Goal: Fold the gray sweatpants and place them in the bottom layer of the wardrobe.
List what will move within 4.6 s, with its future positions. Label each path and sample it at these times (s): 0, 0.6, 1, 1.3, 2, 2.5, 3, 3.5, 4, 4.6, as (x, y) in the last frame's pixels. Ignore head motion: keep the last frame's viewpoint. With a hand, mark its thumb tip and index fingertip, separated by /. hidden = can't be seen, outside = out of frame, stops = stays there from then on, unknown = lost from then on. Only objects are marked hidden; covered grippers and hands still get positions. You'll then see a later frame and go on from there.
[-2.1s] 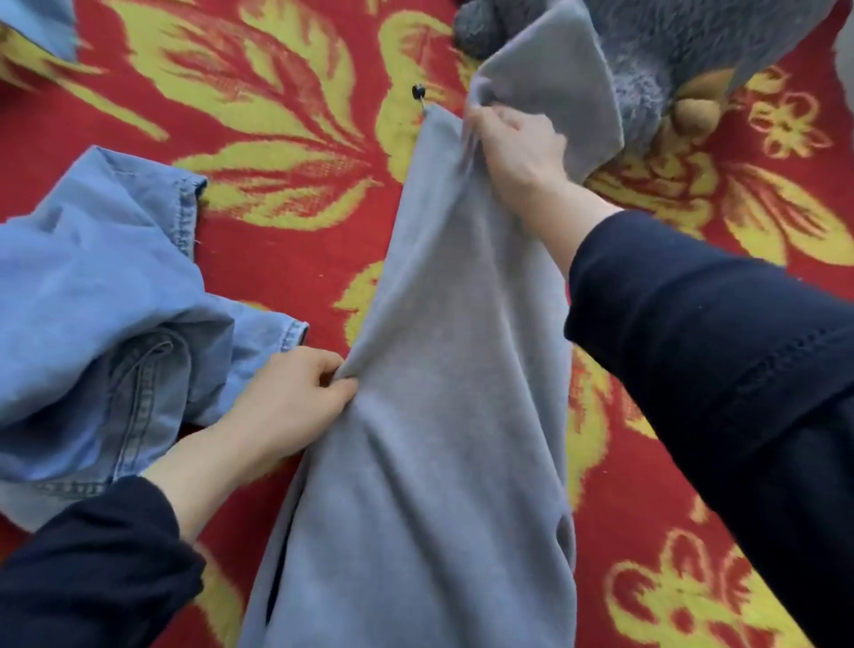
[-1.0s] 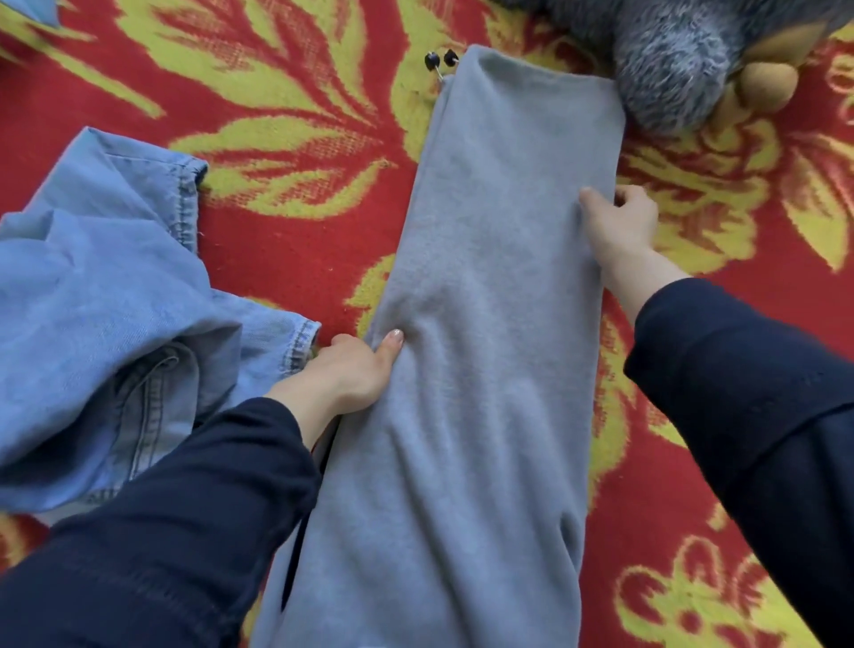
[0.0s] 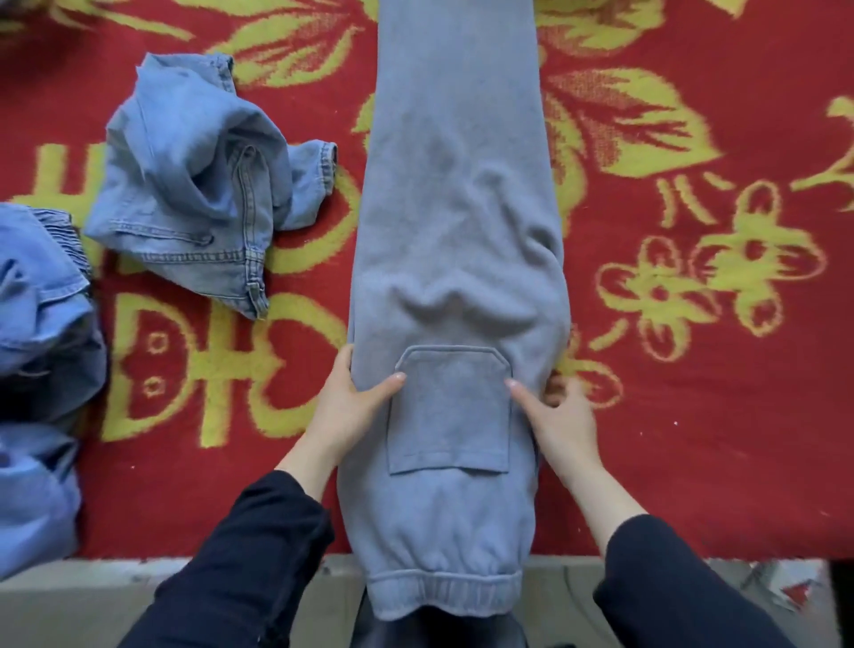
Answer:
gray sweatpants: (458, 240) (469, 313) (495, 396) (506, 383) (473, 229) (465, 182) (465, 182) (467, 196) (498, 274) (477, 245)
left hand: (403, 377)/(382, 343) (410, 598)/(344, 523) outside (409, 518)/(450, 474) (385, 57)/(385, 83) (428, 186)/(418, 141) (444, 359)/(439, 296) (418, 350)/(430, 324) (449, 304)/(400, 328) (424, 186)/(419, 157)
right hand: (507, 385)/(537, 386) (541, 589)/(541, 569) outside/(629, 613) (683, 486)/(628, 474) (534, 75)/(552, 77) (484, 191)/(496, 141) (522, 363)/(518, 300) (568, 344)/(535, 319) (578, 295)/(595, 304) (514, 180)/(528, 167)

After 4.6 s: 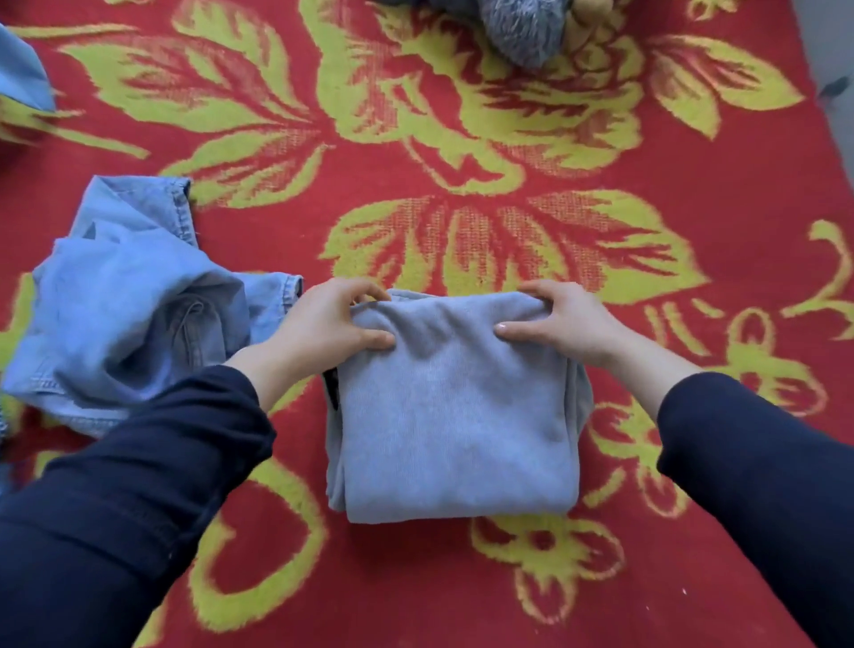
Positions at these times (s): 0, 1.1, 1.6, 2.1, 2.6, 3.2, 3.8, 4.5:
gray sweatpants: (456, 408) (471, 494) outside hidden hidden hidden outside outside
left hand: (396, 338)/(391, 303) (435, 436)/(440, 338) outside unknown
right hand: (495, 331)/(510, 305) (532, 469)/(514, 420) outside unknown

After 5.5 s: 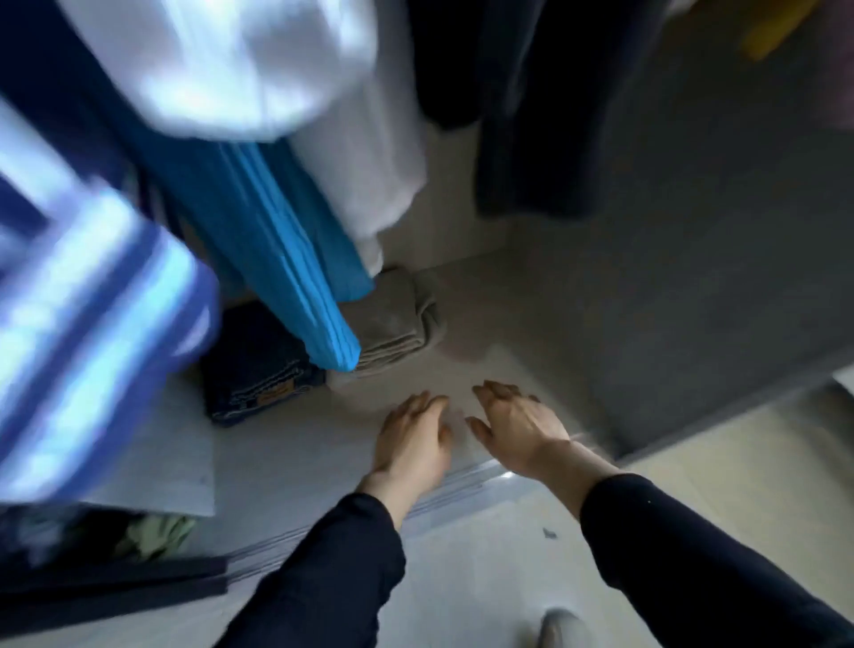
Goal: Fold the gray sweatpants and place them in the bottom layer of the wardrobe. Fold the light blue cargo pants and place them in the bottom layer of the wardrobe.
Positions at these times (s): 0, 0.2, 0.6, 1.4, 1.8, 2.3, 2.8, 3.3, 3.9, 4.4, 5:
left hand: (444, 420)/(445, 388) (529, 437)/(522, 395) unknown
right hand: (468, 414)/(473, 382) (603, 436)/(607, 387) unknown

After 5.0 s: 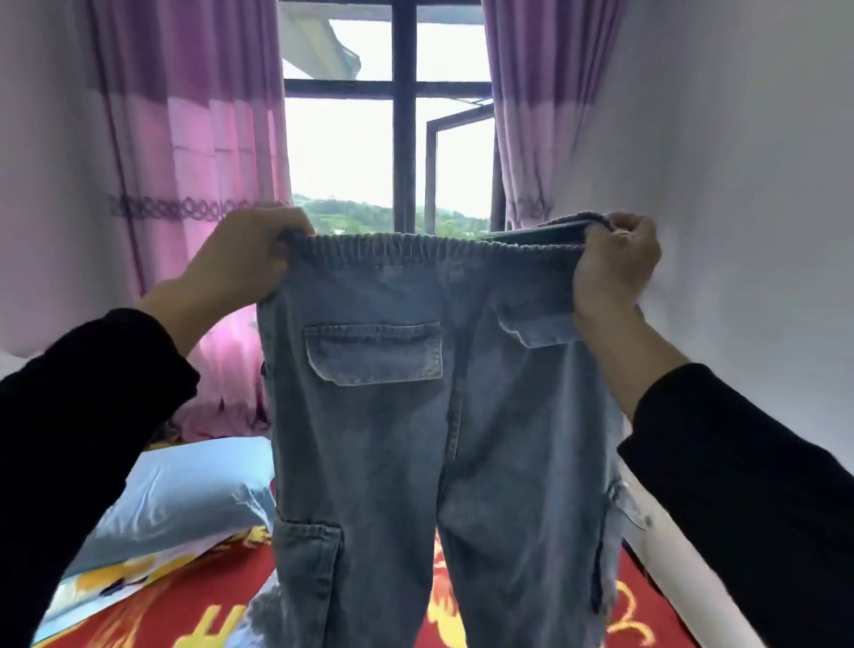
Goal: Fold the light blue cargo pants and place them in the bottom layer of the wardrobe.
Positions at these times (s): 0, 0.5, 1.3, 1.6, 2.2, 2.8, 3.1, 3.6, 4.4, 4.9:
light blue cargo pants: (440, 481) (493, 475) (461, 378) (462, 398) outside outside outside outside outside outside
left hand: (271, 246)/(302, 241) (334, 276)/(343, 278) (383, 258)/(381, 242) (376, 317)/(374, 303) outside outside outside outside outside outside
right hand: (597, 229)/(606, 216) (620, 216)/(621, 212) (546, 231)/(543, 228) (556, 294)/(550, 295) outside outside outside outside outside outside/(399, 618)

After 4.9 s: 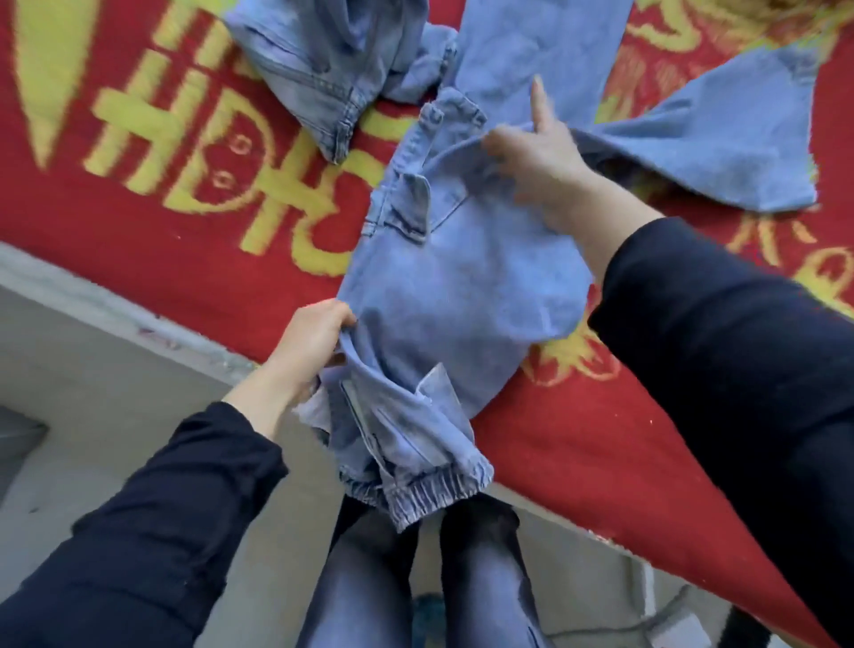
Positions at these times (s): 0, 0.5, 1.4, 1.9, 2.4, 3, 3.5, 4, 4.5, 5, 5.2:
light blue cargo pants: (487, 261) (471, 236) (474, 252) (471, 261) (463, 285) (459, 286) (471, 267) (506, 242) (539, 168) (519, 154) (522, 148)
left hand: (354, 325)/(354, 328) (377, 337)/(369, 373) (339, 433)/(350, 434) (353, 505)/(339, 472) (326, 545)/(339, 537) (325, 427)/(288, 397) (311, 403)/(308, 377) (495, 210)/(510, 155) (527, 94)/(513, 117) (485, 51)/(468, 71) outside/(477, 16)
right hand: (493, 142)/(532, 89) (412, 419)/(427, 426) (412, 609)/(413, 588) (404, 472)/(412, 475) (382, 570)/(402, 517) (434, 437)/(454, 448) (468, 427)/(479, 428) (662, 198)/(662, 222) outside outside outside

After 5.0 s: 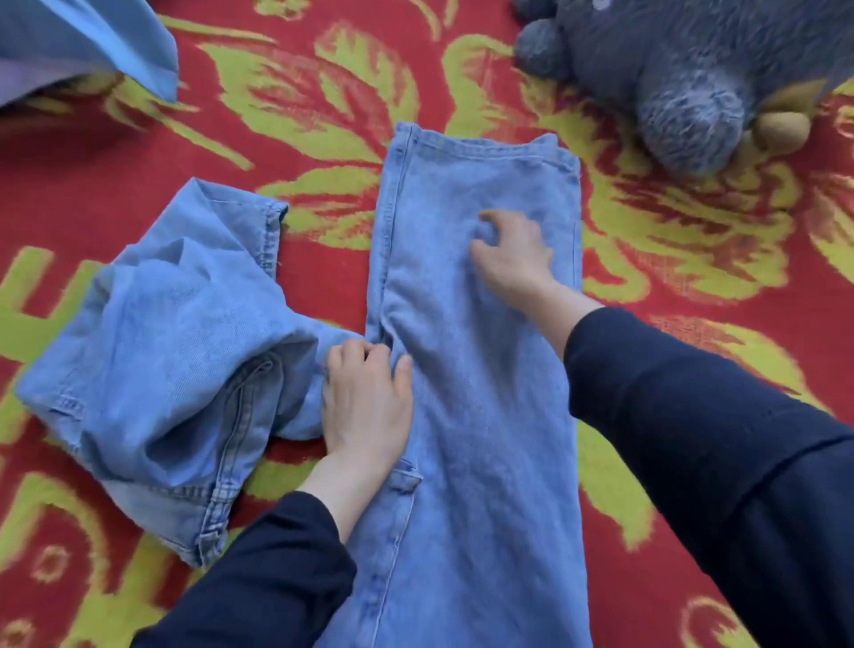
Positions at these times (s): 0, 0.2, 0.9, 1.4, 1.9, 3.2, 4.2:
light blue cargo pants: (474, 481) (477, 472) (452, 444) (452, 397) (456, 471) outside hidden
left hand: (402, 354)/(384, 370) (414, 288)/(384, 302) (412, 209)/(395, 227) (408, 187)/(401, 129) (464, 328)/(445, 274) outside unknown
right hand: (479, 243)/(485, 213) (552, 218)/(585, 224) (554, 199)/(568, 189) (545, 188)/(553, 186) (501, 294)/(517, 243) outside unknown

